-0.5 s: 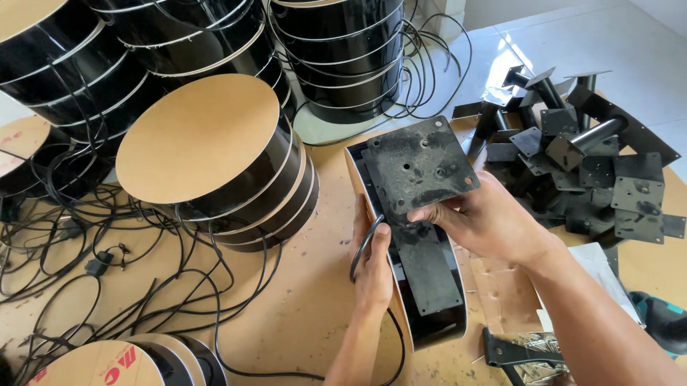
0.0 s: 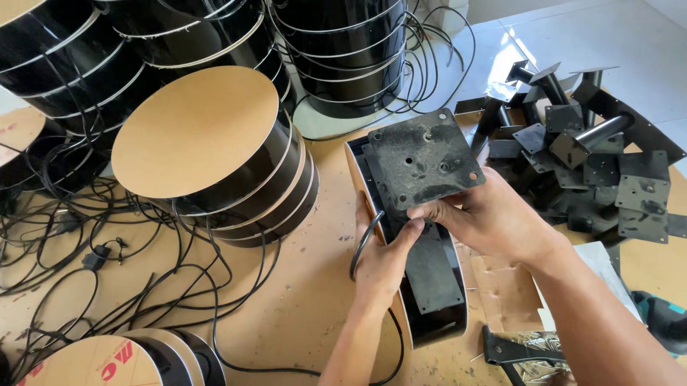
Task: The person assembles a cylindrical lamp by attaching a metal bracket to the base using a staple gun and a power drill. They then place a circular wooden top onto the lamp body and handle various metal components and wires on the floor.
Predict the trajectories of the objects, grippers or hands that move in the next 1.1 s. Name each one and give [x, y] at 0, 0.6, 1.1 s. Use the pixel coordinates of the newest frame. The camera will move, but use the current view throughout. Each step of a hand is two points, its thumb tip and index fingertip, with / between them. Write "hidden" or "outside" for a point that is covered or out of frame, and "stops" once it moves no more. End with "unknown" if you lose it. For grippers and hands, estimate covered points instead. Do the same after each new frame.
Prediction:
black metal bracket with square plate: [425, 172] [423, 179] [367, 168]
left hand: [426, 215]/[364, 188] [421, 223]/[361, 194] [415, 217]/[404, 212]
right hand: [414, 207]/[411, 203] [448, 221]/[439, 175] [526, 317]/[510, 315]

